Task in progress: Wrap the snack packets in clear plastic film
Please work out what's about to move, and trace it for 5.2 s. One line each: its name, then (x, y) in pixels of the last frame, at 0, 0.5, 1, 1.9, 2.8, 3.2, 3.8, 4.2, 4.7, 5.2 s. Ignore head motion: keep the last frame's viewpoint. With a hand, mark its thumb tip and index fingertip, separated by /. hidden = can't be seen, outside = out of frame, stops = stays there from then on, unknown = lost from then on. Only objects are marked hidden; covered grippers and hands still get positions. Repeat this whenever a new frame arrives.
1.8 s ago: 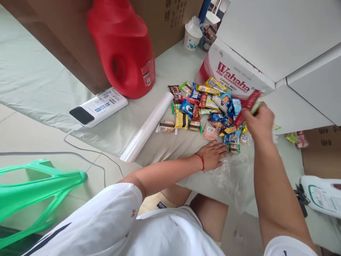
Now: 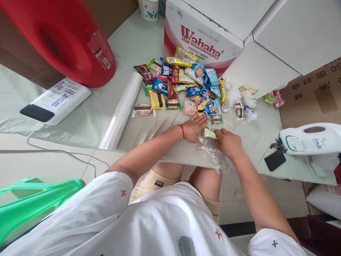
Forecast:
red and green snack packets: (212, 134) (207, 138) (214, 146) (209, 139) (203, 141) (203, 144) (210, 150) (212, 154) (212, 149) (214, 148)
clear plastic film sheet: (214, 149) (215, 147) (218, 146) (209, 133) (203, 140) (203, 143) (210, 150) (212, 153) (213, 148) (215, 145)
left hand: (203, 147)/(209, 120) (202, 145)/(212, 133) (208, 151)/(214, 147) (196, 124)/(196, 121) (194, 135)/(197, 134) (203, 138)/(192, 129) (210, 147)/(209, 146) (205, 147)/(209, 149) (210, 158)/(217, 144) (210, 149)/(214, 145)
right hand: (217, 140)/(215, 135) (211, 146)/(209, 136) (213, 163)/(212, 159) (218, 134)/(217, 131) (214, 160)/(214, 162) (209, 156)/(209, 159) (212, 160)/(207, 157) (222, 166)/(215, 158) (211, 148)/(213, 146) (213, 163)/(210, 153)

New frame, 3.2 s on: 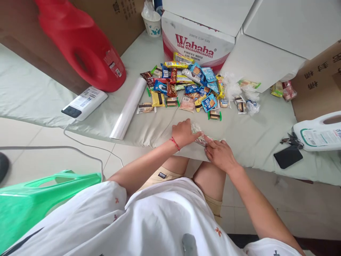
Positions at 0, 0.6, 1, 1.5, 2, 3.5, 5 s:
red and green snack packets: (200, 137) (206, 142) (209, 147) (209, 142) (211, 141) (212, 143) (198, 153)
clear plastic film sheet: (200, 137) (206, 142) (209, 146) (210, 141) (212, 138) (212, 140) (198, 152)
left hand: (199, 131)/(190, 124) (206, 139)/(207, 139) (203, 141)/(208, 142) (207, 151)/(214, 137) (208, 142)/(212, 139) (207, 147)/(212, 144) (201, 122)/(209, 126)
right hand: (206, 149)/(208, 152) (209, 152)/(204, 150) (220, 159)/(212, 151) (209, 141)/(211, 140) (209, 155)/(207, 144) (208, 154)/(209, 141) (206, 158)/(200, 154)

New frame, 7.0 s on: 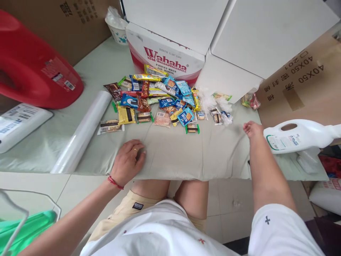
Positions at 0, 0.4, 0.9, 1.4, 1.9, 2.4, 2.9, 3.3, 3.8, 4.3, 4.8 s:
roll of plastic film: (83, 132) (83, 132) (92, 113) (94, 160) (161, 171) (162, 167) (162, 165) (164, 162) (164, 160) (166, 164) (169, 165)
left hand: (144, 151)/(146, 148) (143, 151)/(142, 158) (93, 125)/(83, 126) (85, 160)/(107, 161) (156, 170)/(162, 175) (159, 172)/(163, 168) (159, 170)/(162, 167) (162, 168)/(163, 163) (163, 167)/(163, 163) (163, 163)/(165, 165) (164, 162)/(172, 165)
right hand: (250, 119)/(250, 121) (223, 151)/(223, 148) (223, 159)/(224, 150) (199, 162)/(196, 159) (158, 161)/(162, 157) (169, 162)/(166, 158) (169, 160)/(170, 154) (173, 156)/(174, 159) (173, 158)/(173, 158) (182, 154)/(181, 159) (180, 153)/(178, 159)

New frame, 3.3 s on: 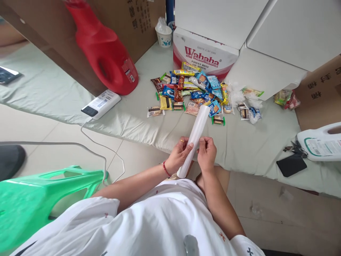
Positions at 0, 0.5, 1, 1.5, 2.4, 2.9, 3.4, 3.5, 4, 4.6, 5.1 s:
roll of plastic film: (193, 142) (194, 140) (195, 143) (198, 145) (192, 143) (194, 149) (195, 150) (195, 150) (197, 150) (187, 148) (188, 140)
clear plastic film sheet: hidden hidden hidden hidden hidden hidden hidden hidden (212, 145) (207, 132) (219, 136)
left hand: (194, 143)/(192, 143) (194, 143)/(192, 143) (195, 140)/(193, 145) (196, 140)/(199, 146) (205, 140)/(200, 138) (204, 145)/(198, 145) (204, 146)/(201, 145) (203, 145)/(199, 143) (201, 141)/(201, 139) (186, 134)/(201, 137) (195, 139)/(193, 134)
right hand: (202, 138)/(201, 142) (202, 139)/(200, 141) (209, 138)/(207, 143) (208, 137)/(205, 142) (212, 134)/(209, 139) (208, 130)/(208, 134) (216, 135)/(209, 136) (206, 138)/(204, 141) (214, 135)/(212, 140) (251, 117)/(246, 124) unknown

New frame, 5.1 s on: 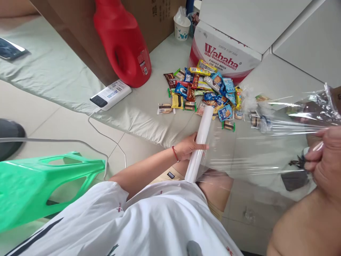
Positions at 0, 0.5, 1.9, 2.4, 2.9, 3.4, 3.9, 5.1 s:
roll of plastic film: (199, 144) (190, 137) (184, 143) (184, 144) (184, 141) stops
clear plastic film sheet: (239, 148) (236, 146) (218, 151) stops
light blue snack packets: (230, 88) (230, 88) (230, 88) (226, 88) (222, 114) (216, 146) (218, 145) (220, 145)
left hand: (208, 145)/(204, 138) (198, 140)/(191, 134) (201, 131)/(205, 126) (200, 130)/(202, 127) stops

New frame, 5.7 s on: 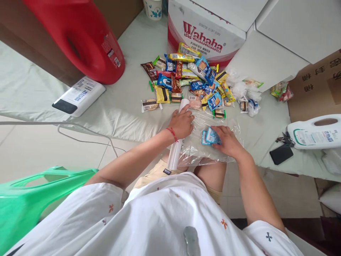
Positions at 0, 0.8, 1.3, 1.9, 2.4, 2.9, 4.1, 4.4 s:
roll of plastic film: (178, 135) (178, 137) (177, 138) (178, 136) (178, 138) (175, 131) (129, 106) (129, 106)
blue biscuit packet: hidden hidden hidden (222, 100) (218, 132) hidden (221, 132) (221, 132)
left hand: (192, 124)/(194, 121) (192, 125)/(194, 120) (193, 125)/(194, 120) (192, 123)/(193, 121) (193, 121)/(195, 112) (183, 120)/(176, 114) (184, 103)/(182, 98) (224, 116)/(218, 108)
right hand: (214, 144)/(211, 127) (211, 141)/(207, 128) (223, 94)/(223, 96) (228, 95)/(228, 94) (221, 124)/(219, 121) (203, 134)/(202, 123) (224, 132)/(222, 117) (217, 141)/(214, 132)

